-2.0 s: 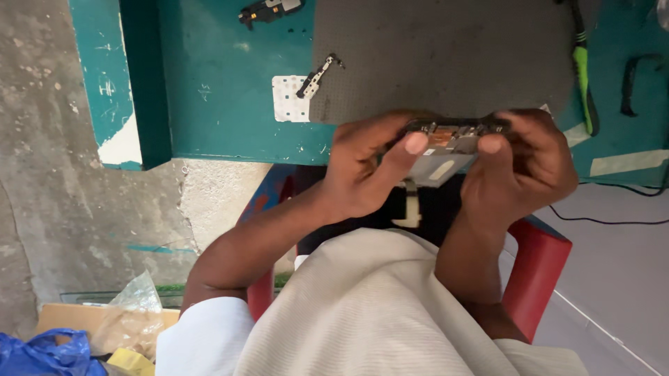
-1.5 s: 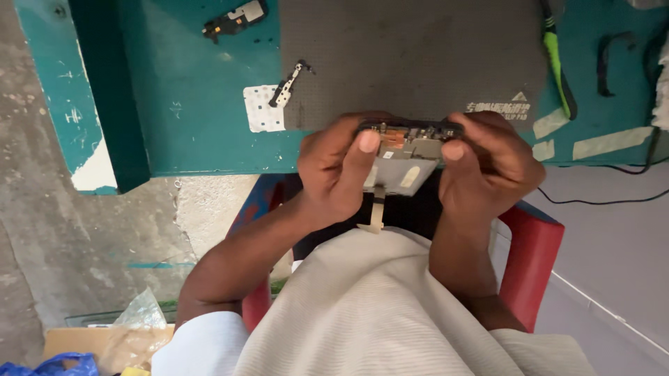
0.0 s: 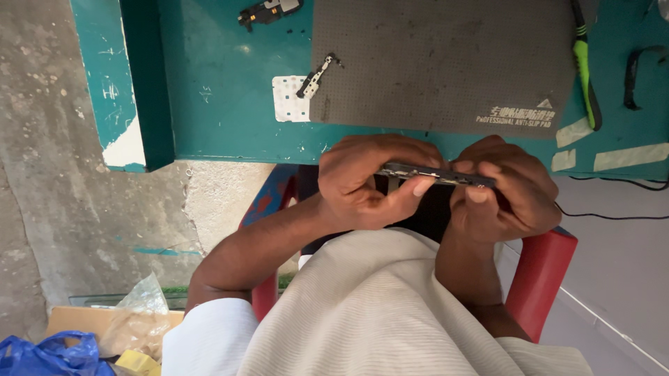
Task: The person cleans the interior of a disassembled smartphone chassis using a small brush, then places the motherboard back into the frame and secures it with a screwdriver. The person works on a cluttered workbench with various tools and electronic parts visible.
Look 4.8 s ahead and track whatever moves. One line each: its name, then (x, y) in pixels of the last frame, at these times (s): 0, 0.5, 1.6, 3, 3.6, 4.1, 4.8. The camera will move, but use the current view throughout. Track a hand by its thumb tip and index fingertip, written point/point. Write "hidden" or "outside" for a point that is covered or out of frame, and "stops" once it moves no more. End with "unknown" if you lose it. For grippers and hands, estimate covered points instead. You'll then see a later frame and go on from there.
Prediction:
disassembled smartphone: (437, 175) (441, 176) (443, 177) (439, 155) (438, 152) (468, 183) (441, 186)
left hand: (433, 183)/(428, 161) (436, 184)/(435, 161) (432, 177)/(434, 158) (430, 152)/(438, 136) (433, 156)/(437, 123) (438, 186)/(456, 167) (452, 230)/(468, 227)
right hand: (477, 189)/(487, 169) (487, 188)/(491, 167) (490, 185)/(493, 156) (448, 140)/(466, 126) (450, 124)/(468, 122) (449, 189)/(479, 158) (486, 255)/(491, 241)

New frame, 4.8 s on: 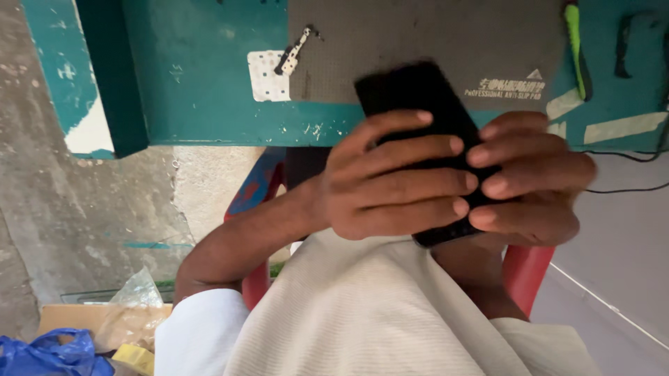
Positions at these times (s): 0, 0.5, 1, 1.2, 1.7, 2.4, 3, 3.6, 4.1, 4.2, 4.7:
disassembled smartphone: (431, 151) (420, 137) (425, 138) (433, 181) (465, 243) (455, 44) outside (478, 16) (475, 16) (487, 14) (473, 68)
left hand: (444, 199)/(461, 194) (434, 212)/(458, 224) (435, 224)/(465, 239) (435, 240)/(459, 250) (428, 229)/(458, 240) outside outside outside outside outside outside
right hand: (480, 223)/(485, 208) (496, 239)/(498, 233) (491, 245)/(497, 247) (485, 265)/(487, 259) (456, 286)/(476, 268) outside outside outside outside outside outside

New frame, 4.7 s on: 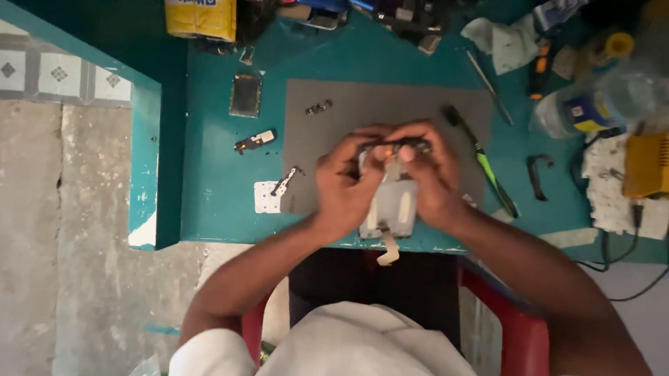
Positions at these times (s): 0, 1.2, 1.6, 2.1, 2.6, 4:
disassembled smartphone: (391, 192) (353, 288) (356, 282) (359, 278) (362, 266) (367, 256)
left hand: (382, 152)/(387, 141) (348, 255)/(356, 243) (351, 252)/(356, 241) (356, 255)/(358, 245) (345, 240)/(357, 230) (339, 238)/(354, 220)
right hand: (404, 150)/(394, 142) (363, 249)/(369, 242) (360, 246)/(369, 240) (359, 246)/(370, 240) (374, 237)/(368, 228) (386, 233)/(381, 209)

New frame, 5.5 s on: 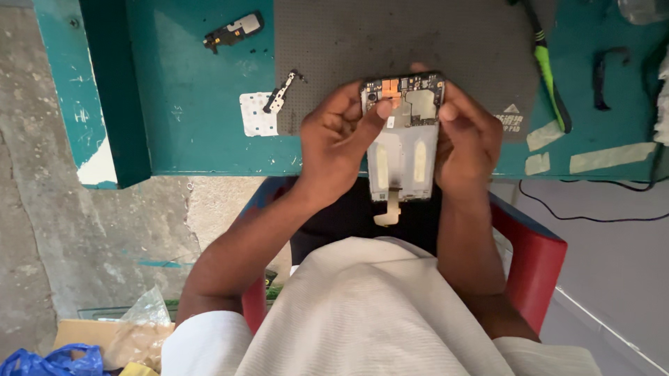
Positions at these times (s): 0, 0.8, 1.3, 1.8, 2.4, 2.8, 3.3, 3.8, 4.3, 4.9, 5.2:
disassembled smartphone: (402, 138) (404, 133) (404, 133) (401, 133) (400, 134) (401, 135) (400, 134) (399, 136) (399, 136) (405, 145) (409, 150)
left hand: (383, 112)/(388, 88) (387, 113)/(388, 80) (387, 113)/(388, 78) (384, 114)/(384, 80) (383, 116)/(383, 83) (383, 117)/(385, 81) (384, 116)/(384, 85) (383, 117)/(383, 87) (383, 119)/(384, 89) (390, 129)/(391, 93) (396, 135)/(399, 100)
right hand: (446, 111)/(428, 75) (436, 110)/(433, 70) (422, 117)/(435, 65) (426, 127)/(436, 68) (445, 122)/(434, 79) (442, 114)/(436, 78) (453, 122)/(438, 80) (441, 123)/(432, 89) (443, 124)/(436, 86) (458, 110)/(448, 135) (461, 111)/(457, 148)

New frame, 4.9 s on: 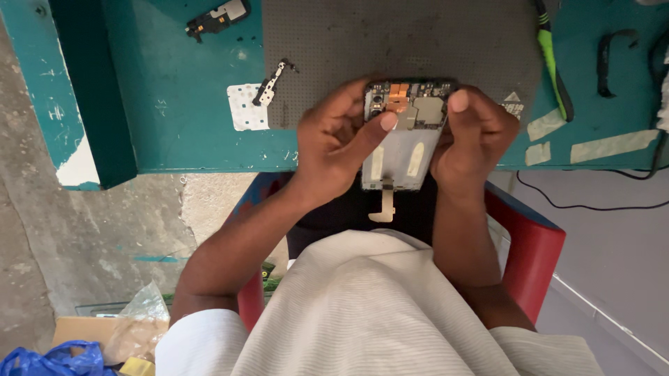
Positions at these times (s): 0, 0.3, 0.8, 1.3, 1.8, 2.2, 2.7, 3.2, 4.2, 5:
left hand: (388, 119)/(389, 81) (394, 126)/(397, 88) (395, 133)/(400, 92) (397, 128)/(398, 88) (398, 132)/(396, 80) (379, 123)/(390, 84) (386, 127)/(393, 80) (386, 129)/(394, 82) stops
right hand: (460, 99)/(448, 125) (463, 100)/(458, 138) (464, 105)/(453, 136) (469, 102)/(458, 130) (466, 94)/(454, 124) (467, 92)/(451, 123) (466, 93)/(454, 126) (470, 95)/(455, 128) stops

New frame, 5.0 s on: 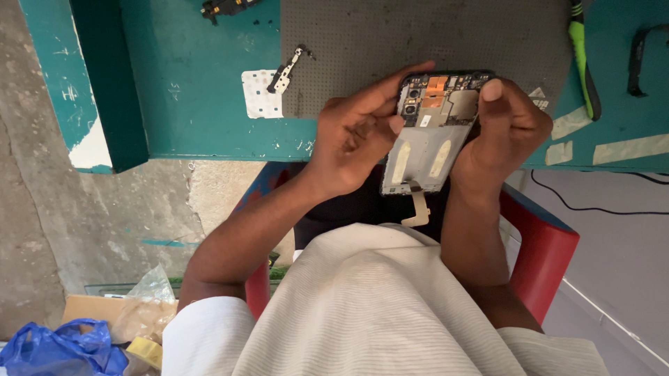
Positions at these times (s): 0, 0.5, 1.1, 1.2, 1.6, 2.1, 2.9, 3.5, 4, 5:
left hand: (402, 120)/(415, 74) (403, 123)/(416, 72) (406, 122)/(416, 72) (406, 122)/(417, 72) (407, 119)/(418, 72) (402, 122)/(414, 71) (405, 115)/(411, 61) (412, 111)/(418, 75) (413, 104)/(413, 75) (414, 99)/(415, 69)
right hand: (493, 88)/(476, 125) (495, 89)/(477, 126) (495, 88)/(479, 125) (495, 88)/(480, 127) (495, 91)/(479, 128) (497, 88)/(481, 129) (493, 85)/(481, 129) (489, 85)/(472, 113) (464, 88)/(453, 103) (456, 70)/(449, 92)

